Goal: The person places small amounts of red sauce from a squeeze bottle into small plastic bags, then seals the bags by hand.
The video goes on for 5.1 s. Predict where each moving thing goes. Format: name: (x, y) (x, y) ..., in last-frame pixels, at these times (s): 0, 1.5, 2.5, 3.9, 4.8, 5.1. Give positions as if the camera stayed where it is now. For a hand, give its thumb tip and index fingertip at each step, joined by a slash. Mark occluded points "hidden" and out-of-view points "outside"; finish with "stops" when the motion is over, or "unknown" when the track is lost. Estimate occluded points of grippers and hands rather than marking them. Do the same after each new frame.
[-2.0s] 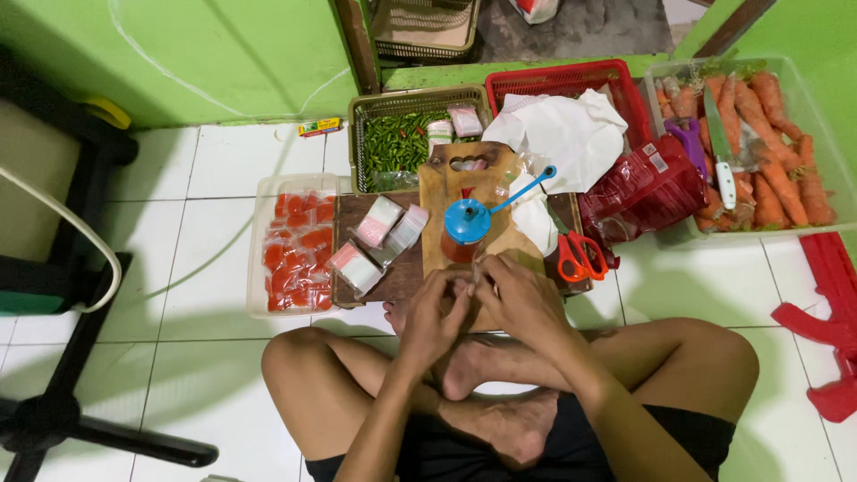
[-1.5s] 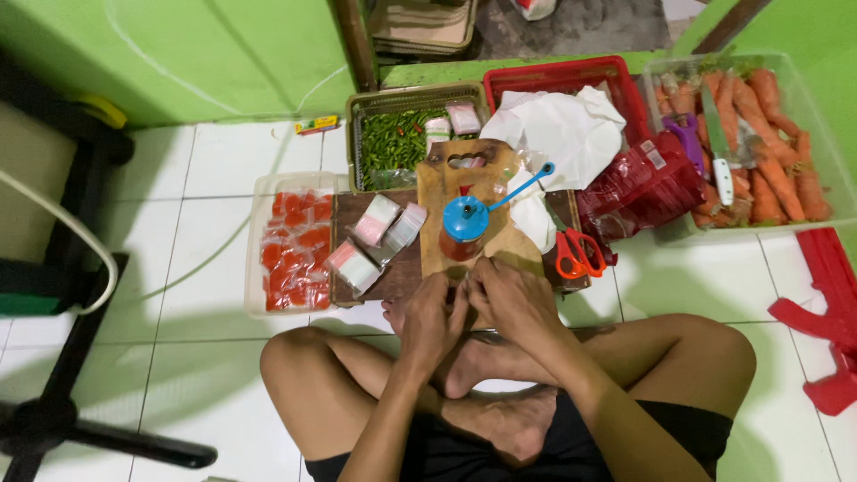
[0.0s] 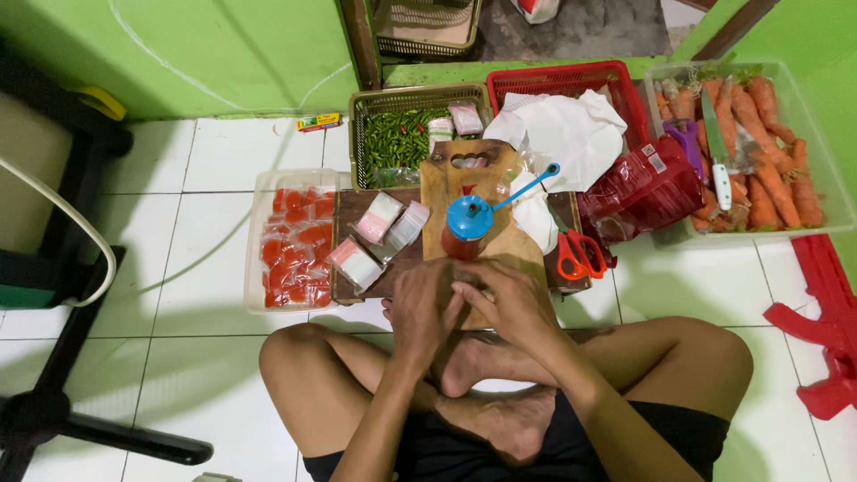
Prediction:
red sauce squeeze bottle with blue cap: (467, 226) (456, 252) (456, 232) (460, 221) stops
small clear plastic bag: (454, 276) (420, 281) (403, 270) (460, 270) hidden hidden
left hand: (462, 285)/(450, 263) (441, 284)/(425, 259) (425, 270)/(400, 254) (455, 273)/(462, 262) (333, 254)/(293, 243) (434, 259)/(437, 266)
right hand: (458, 287)/(455, 270) (474, 233)/(464, 235) (457, 263)/(468, 216) (461, 276)/(463, 264) (469, 279)/(474, 260) (469, 273)/(464, 270)

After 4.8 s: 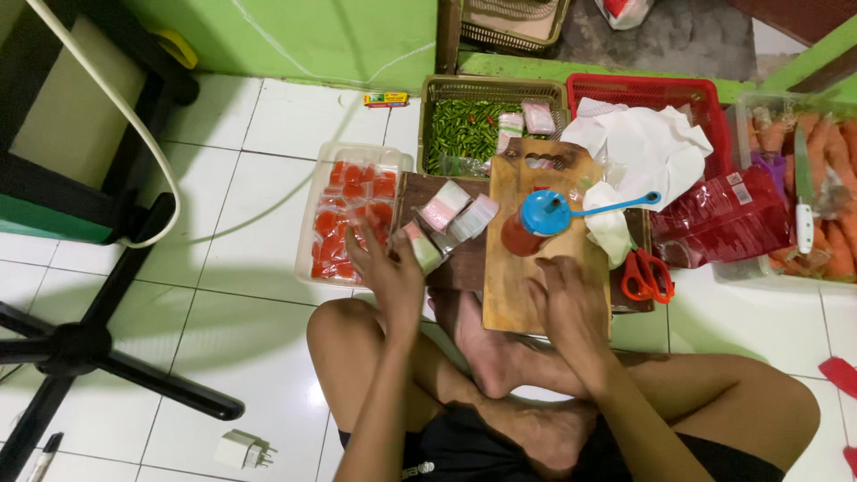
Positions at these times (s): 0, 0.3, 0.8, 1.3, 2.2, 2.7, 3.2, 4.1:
small clear plastic bag: hidden (541, 262) (531, 272) (527, 285) (528, 286) (533, 281) (520, 279) (473, 258)
left hand: (401, 235)/(363, 218) (497, 257)/(494, 264) (528, 267)/(529, 276) (524, 289)/(519, 281) (529, 298)/(523, 292) (542, 302)/(538, 260) (525, 294)/(522, 269) (492, 265)/(467, 243)
right hand: (529, 282)/(537, 263) (537, 277)/(531, 273) (534, 286)/(528, 283) (535, 291)/(530, 278) (537, 291)/(546, 288) (539, 285)/(554, 284) (523, 290)/(523, 286) (553, 253)/(547, 202)

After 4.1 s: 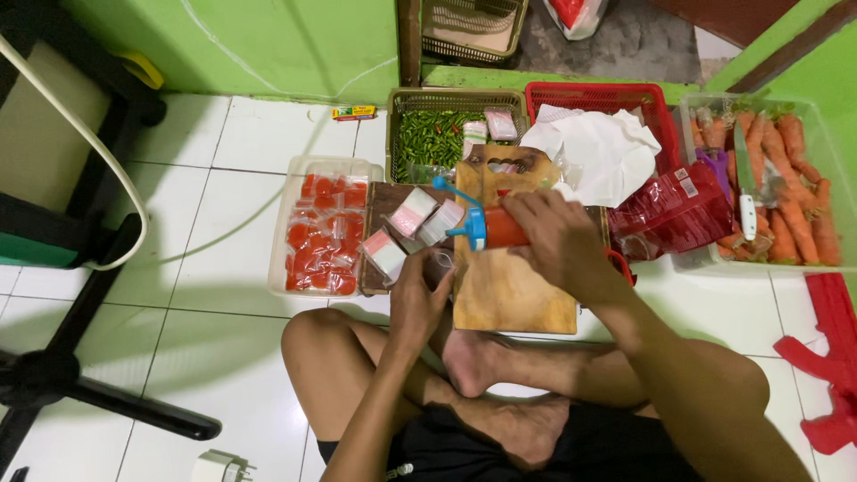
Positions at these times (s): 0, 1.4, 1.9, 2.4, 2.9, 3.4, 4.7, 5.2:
red sauce squeeze bottle with blue cap: (501, 228) (478, 253) (502, 231) stops
small clear plastic bag: (441, 262) (440, 284) (445, 261) (489, 286) (493, 277) (492, 279) (465, 277) (386, 249)
left hand: (458, 268)/(434, 248) (462, 281)/(445, 260) (452, 269)/(434, 248) (489, 277)/(480, 257) (487, 275)/(490, 254) (488, 278)/(490, 268) (456, 272)/(465, 267) (348, 258)/(347, 241)
right hand: (515, 253)/(506, 205) (498, 235)/(488, 240) (485, 253)/(507, 230) (498, 267)/(498, 261) (498, 270)/(499, 263) (497, 277)/(500, 269) (475, 273)/(474, 267) (393, 233)/(384, 223)

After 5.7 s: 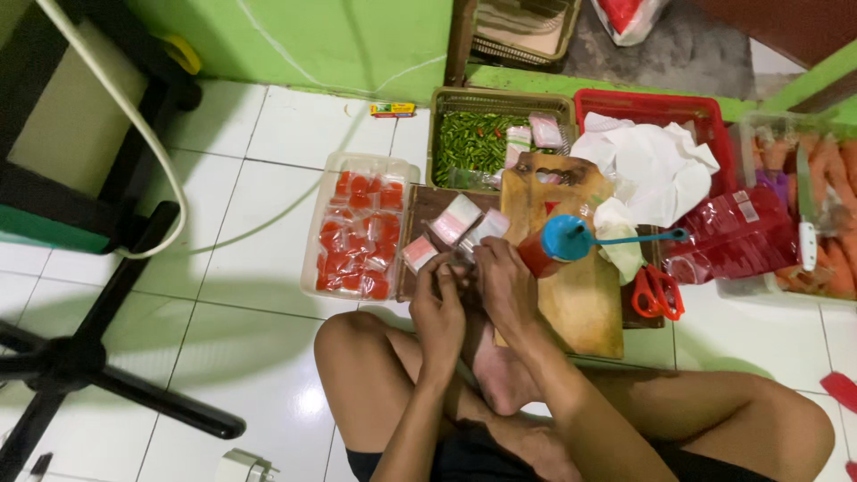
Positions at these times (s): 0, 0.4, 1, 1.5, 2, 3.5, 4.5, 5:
red sauce squeeze bottle with blue cap: (553, 246) (553, 246) (553, 246) (553, 246) (553, 246) (554, 242) (543, 270) (547, 281)
small clear plastic bag: hidden (461, 263) (533, 299) (549, 308) (540, 300) (501, 276) (490, 294) (492, 299)
left hand: (448, 270)/(452, 255) (440, 272)/(440, 260) (536, 299)/(534, 287) (555, 324)/(546, 311) (538, 314)/(531, 303) (512, 284)/(503, 263) (513, 300)/(499, 275) (499, 284)/(505, 284)
right hand: (476, 257)/(473, 253) (471, 260)/(468, 258) (528, 302)/(526, 289) (560, 311)/(549, 314) (545, 310)/(555, 308) (517, 263)/(547, 228) (558, 251)/(552, 253) (554, 256)/(547, 258)

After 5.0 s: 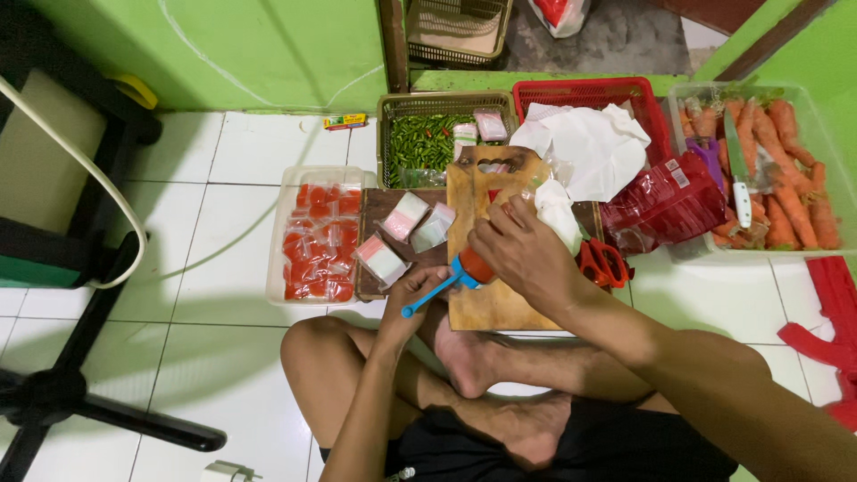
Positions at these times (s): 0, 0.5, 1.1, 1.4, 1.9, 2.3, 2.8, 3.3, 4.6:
red sauce squeeze bottle with blue cap: (482, 258) (477, 260) (483, 255) (499, 229) stops
small clear plastic bag: (446, 285) (443, 286) (445, 289) (448, 274) (480, 276) (488, 269) (478, 270) (425, 256) hidden
left hand: (450, 270)/(458, 270) (442, 274)/(450, 274) (437, 267)/(443, 268) (438, 256)/(440, 252) (485, 280)/(472, 253) (486, 268)/(488, 260) (474, 272)/(480, 265) (384, 266)/(374, 248) (491, 273)/(486, 259)
right hand: (491, 235)/(485, 239) (486, 234)/(484, 245) (502, 241)/(487, 236) (478, 261)/(503, 229) (493, 266)/(492, 258) (497, 264)/(497, 259) (482, 272)/(485, 264) (432, 243)/(431, 239) (505, 281)/(496, 274)

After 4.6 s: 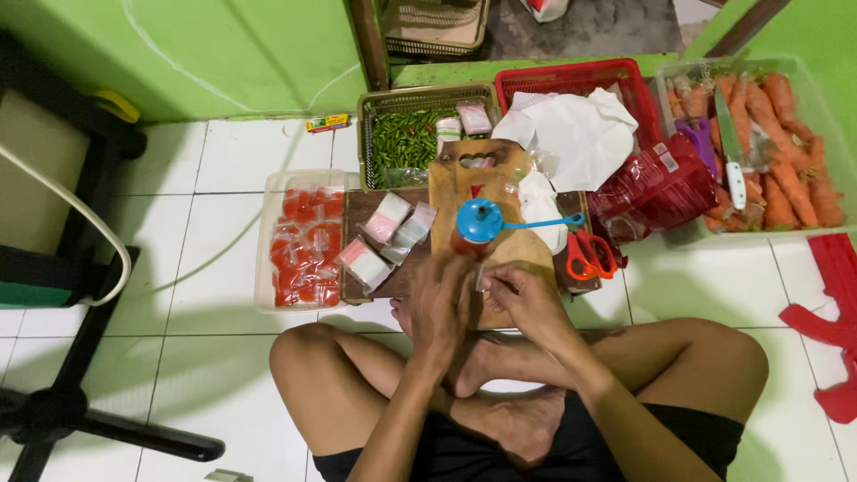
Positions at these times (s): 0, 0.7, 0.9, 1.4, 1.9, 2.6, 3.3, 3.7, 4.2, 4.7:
red sauce squeeze bottle with blue cap: (475, 229) (475, 229) (475, 229) (475, 229) (475, 229) (487, 232) (461, 252) stops
small clear plastic bag: (482, 278) (482, 281) (486, 288) (466, 282) (437, 271) (427, 275) (429, 281) (431, 282) (437, 285) (438, 285)
left hand: (474, 274)/(469, 260) (474, 284)/(467, 283) (501, 304)/(493, 262) (479, 296)/(466, 274) (452, 277)/(434, 257) (447, 276)/(427, 254) (451, 286)/(441, 267) (437, 276)/(442, 271) stops
right hand: (491, 280)/(483, 273) (491, 289)/(501, 280) (487, 287)/(499, 282) (477, 295)/(472, 284) (490, 266)/(513, 250) (511, 243)/(490, 210) (477, 230)/(470, 231) (467, 233)/(463, 239) stops

